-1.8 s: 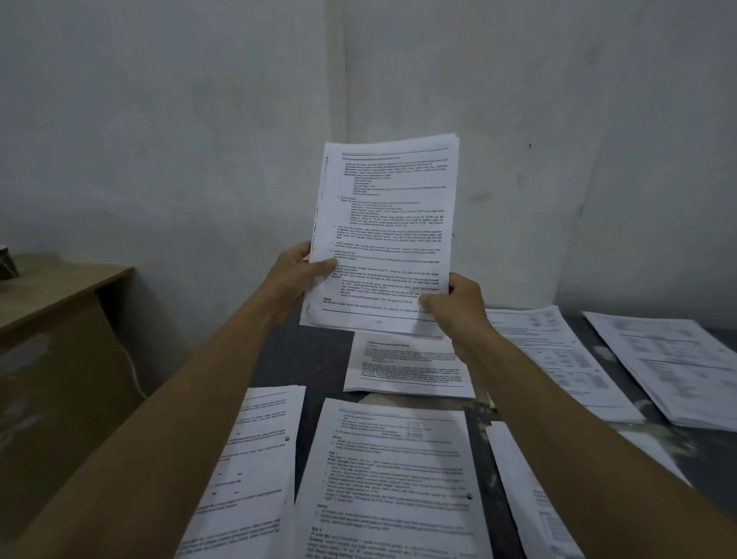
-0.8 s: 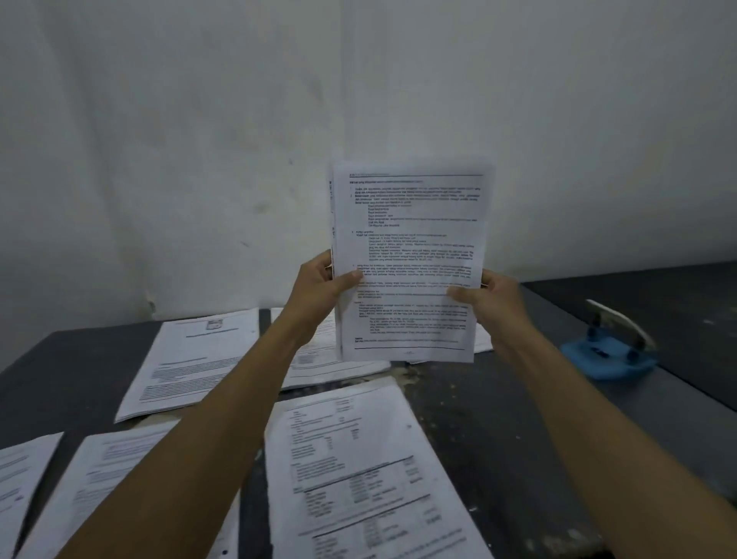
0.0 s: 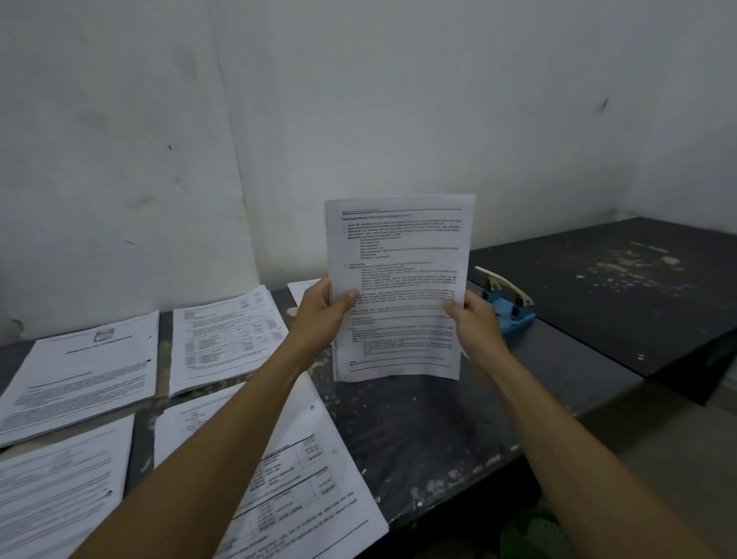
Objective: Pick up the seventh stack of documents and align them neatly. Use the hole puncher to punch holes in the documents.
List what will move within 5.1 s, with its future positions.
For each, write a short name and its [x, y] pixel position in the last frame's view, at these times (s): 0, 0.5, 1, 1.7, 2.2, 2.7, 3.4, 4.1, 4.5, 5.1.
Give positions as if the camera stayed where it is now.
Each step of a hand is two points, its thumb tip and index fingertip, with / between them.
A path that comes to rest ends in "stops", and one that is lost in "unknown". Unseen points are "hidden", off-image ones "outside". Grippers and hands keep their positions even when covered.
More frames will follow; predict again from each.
stack of printed text documents: [398, 288] [405, 288] [412, 274] [413, 289] [416, 290] [414, 279] [443, 311] [477, 326] stops
left hand: [356, 285]/[357, 278] [373, 278]/[367, 266] [379, 271]/[375, 259] [387, 274]/[378, 259] [389, 275]/[380, 261] [390, 248]/[380, 241] [412, 302]/[410, 297] [441, 319]/[440, 311] [450, 325]/[449, 316] [449, 328]/[452, 316]
right hand: [445, 297]/[438, 290] [448, 296]/[447, 284] [462, 282]/[455, 274] [452, 296]/[457, 278] [457, 304]/[459, 284] [463, 278]/[454, 272] [494, 251]/[491, 252] [486, 263]/[485, 278] [488, 269]/[488, 279] [475, 278]/[468, 288]

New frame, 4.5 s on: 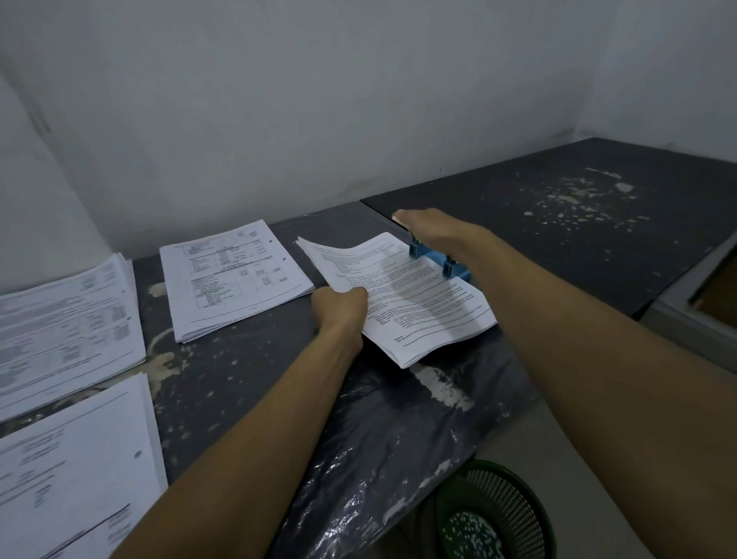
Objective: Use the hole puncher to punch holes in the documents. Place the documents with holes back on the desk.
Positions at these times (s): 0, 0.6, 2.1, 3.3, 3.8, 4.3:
stack of printed text documents: [403, 297] [398, 301] [390, 294] [308, 189] [206, 256] [4, 480]
blue hole puncher: [439, 254] hidden [432, 256] [422, 271] stops
left hand: [363, 296]/[359, 285] [362, 299]/[365, 283] [356, 295]/[355, 283] [278, 203]/[269, 199] [123, 242]/[116, 224] outside
right hand: [408, 217]/[412, 230] [394, 230]/[389, 243] [391, 207]/[398, 223] [384, 168]/[382, 166] [286, 212]/[281, 202] [111, 391]/[104, 385]

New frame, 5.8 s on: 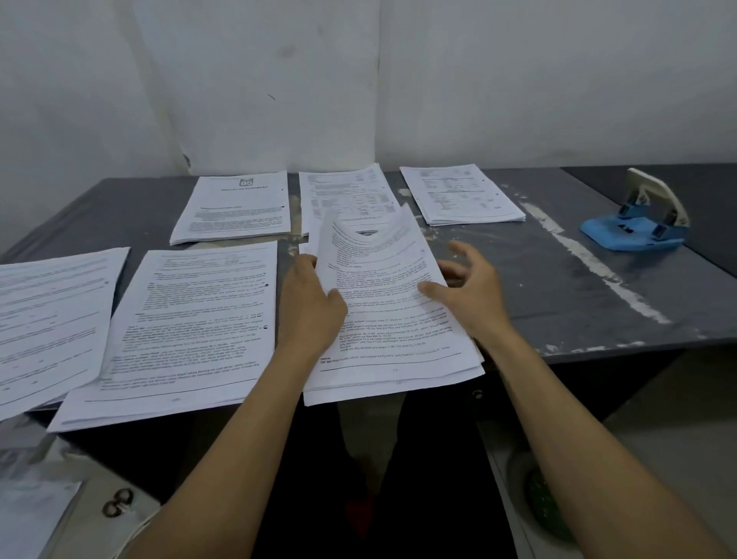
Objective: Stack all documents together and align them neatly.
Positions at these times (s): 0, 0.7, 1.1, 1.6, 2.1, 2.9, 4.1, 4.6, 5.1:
stack of printed text documents: [382, 302] [384, 305] [395, 285] [393, 282] [431, 197] [475, 192] [486, 135] [491, 103] [469, 169]
stack of documents with tables: [389, 388] [390, 388] [394, 312] [392, 299] [431, 215] [473, 202] [484, 143] [487, 99] [468, 166]
stack of documents with tables: [461, 194] [461, 194] [461, 194] [461, 194] [461, 194] [461, 194] [475, 121] [482, 86] [469, 158]
left hand: [334, 290]/[320, 265] [333, 288]/[316, 251] [346, 279]/[310, 244] [336, 265]/[330, 248] [382, 191]/[381, 181] [442, 190]/[425, 184] [445, 143]/[431, 137] [431, 73]/[417, 55] [429, 101]/[412, 86]
right hand: [419, 287]/[450, 247] [404, 282]/[417, 271] [425, 295]/[431, 268] [431, 278]/[442, 255] [469, 204]/[472, 191] [505, 179]/[503, 180] [512, 157]/[518, 143] [519, 125]/[533, 104] [518, 138]/[532, 121]

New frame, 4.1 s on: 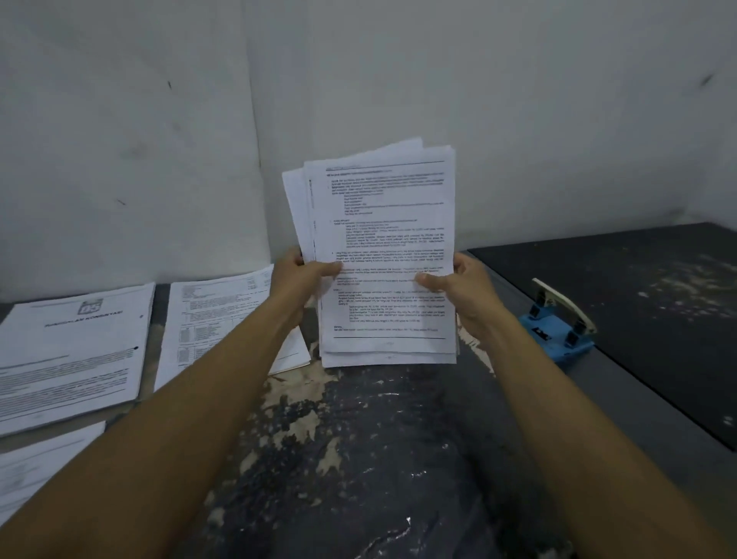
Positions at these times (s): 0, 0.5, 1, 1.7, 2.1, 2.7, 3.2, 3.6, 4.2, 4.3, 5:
stack of printed text documents: [385, 254] [378, 249] [357, 348] [337, 380] [338, 382] [322, 393] [306, 396] [297, 392] [280, 412] [284, 395] [287, 381]
stack of documents with tables: [383, 263] [372, 252] [353, 350] [334, 384] [336, 386] [320, 397] [304, 398] [294, 394] [277, 415] [282, 397] [284, 383]
left hand: [340, 263]/[324, 252] [296, 218]/[278, 191] [286, 274]/[265, 247] [259, 359]/[256, 328] [264, 389]/[251, 356] [268, 366]/[247, 322] [257, 338]/[242, 307] [246, 355]/[235, 325] [245, 354]/[234, 318] [244, 353]/[235, 315] [239, 351]/[231, 315]
right hand: [416, 280]/[421, 262] [415, 275]/[428, 246] [414, 305]/[428, 280] [410, 371]/[408, 355] [408, 397]/[427, 360] [397, 371]/[427, 316] [382, 356]/[378, 330] [392, 345]/[430, 289] [286, 344]/[273, 194] [296, 333]/[289, 175] [372, 390]/[384, 336]

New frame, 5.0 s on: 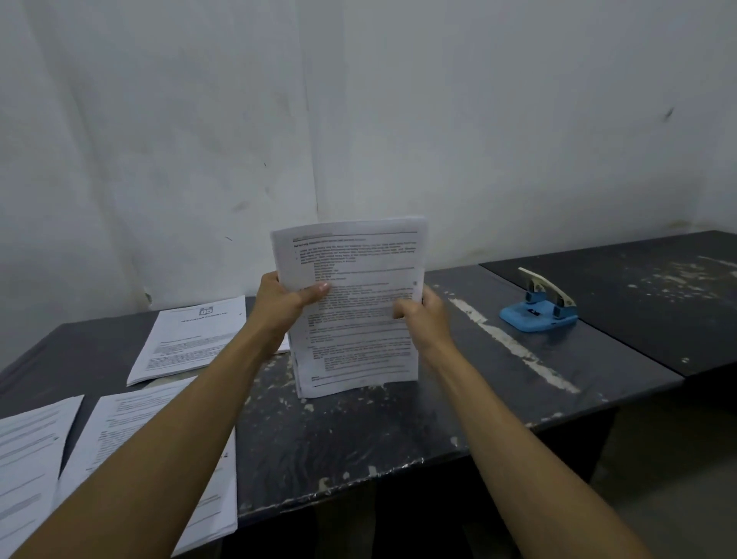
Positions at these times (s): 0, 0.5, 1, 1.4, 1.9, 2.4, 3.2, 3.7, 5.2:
stack of printed text documents: [352, 305] [349, 307] [349, 289] [337, 291] [309, 301] [305, 315] [306, 316] [316, 265] [326, 286]
stack of documents with tables: [351, 307] [348, 308] [348, 290] [336, 292] [308, 303] [304, 317] [306, 318] [314, 266] [325, 287]
stack of documents with tables: [351, 305] [348, 307] [348, 289] [336, 291] [308, 304] [304, 317] [306, 318] [314, 266] [325, 286]
stack of documents with tables and text: [283, 343] [283, 343] [283, 343] [283, 343] [283, 343] [283, 343] [285, 274] [269, 212] [271, 217]
left hand: [329, 286]/[323, 271] [327, 286]/[321, 272] [325, 285]/[319, 272] [314, 286]/[305, 279] [270, 311]/[267, 310] [271, 320]/[266, 318] [274, 323]/[266, 317] [281, 268]/[260, 262] [306, 270]/[297, 258]
right hand: [399, 308]/[405, 283] [397, 303]/[403, 281] [399, 297]/[395, 287] [388, 285]/[384, 292] [345, 277]/[336, 279] [333, 295]/[333, 296] [325, 309]/[341, 285] [340, 272]/[344, 260] [359, 287]/[366, 270]

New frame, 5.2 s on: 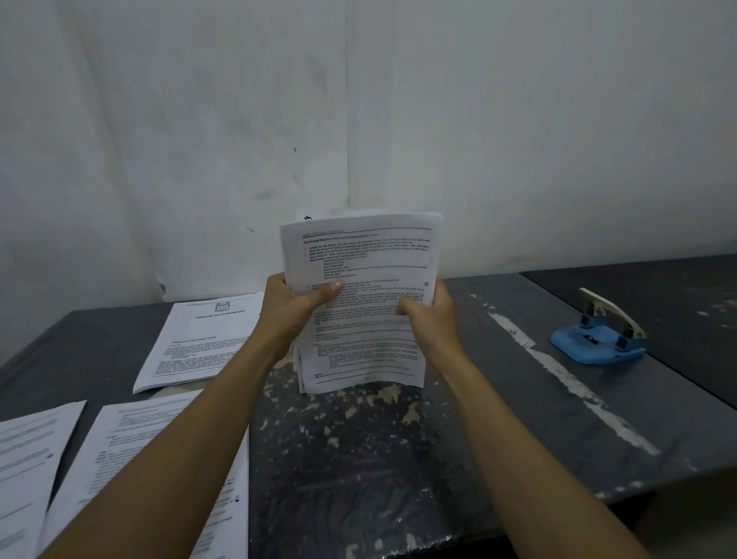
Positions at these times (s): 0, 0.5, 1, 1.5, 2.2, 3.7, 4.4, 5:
stack of printed text documents: [362, 302] [360, 304] [356, 309] [349, 291] [251, 330] [183, 490] [184, 478] [234, 420]
stack of documents with tables: [360, 303] [359, 305] [355, 310] [348, 292] [250, 333] [184, 493] [185, 481] [232, 422]
stack of documents with tables: [360, 302] [359, 304] [355, 309] [348, 291] [249, 334] [184, 495] [185, 483] [230, 422]
stack of documents with tables and text: [360, 299] [359, 303] [354, 307] [347, 291] [246, 336] [185, 497] [186, 487] [224, 425]
stack of documents with dense paragraphs: [155, 478] [155, 478] [155, 478] [155, 478] [155, 478] [155, 478] [182, 471] [241, 400]
left hand: [341, 283]/[330, 268] [339, 290]/[322, 276] [341, 285]/[325, 266] [321, 271]/[308, 260] [201, 311]/[199, 298] [111, 504]/[96, 471] [114, 486]/[93, 467] [169, 417]/[98, 394]
right hand: [400, 305]/[409, 284] [409, 298]/[419, 286] [382, 259]/[382, 206] [402, 288]/[413, 264] [302, 317]/[300, 314] [214, 469]/[220, 464] [217, 485]/[230, 431] [279, 423]/[293, 364]

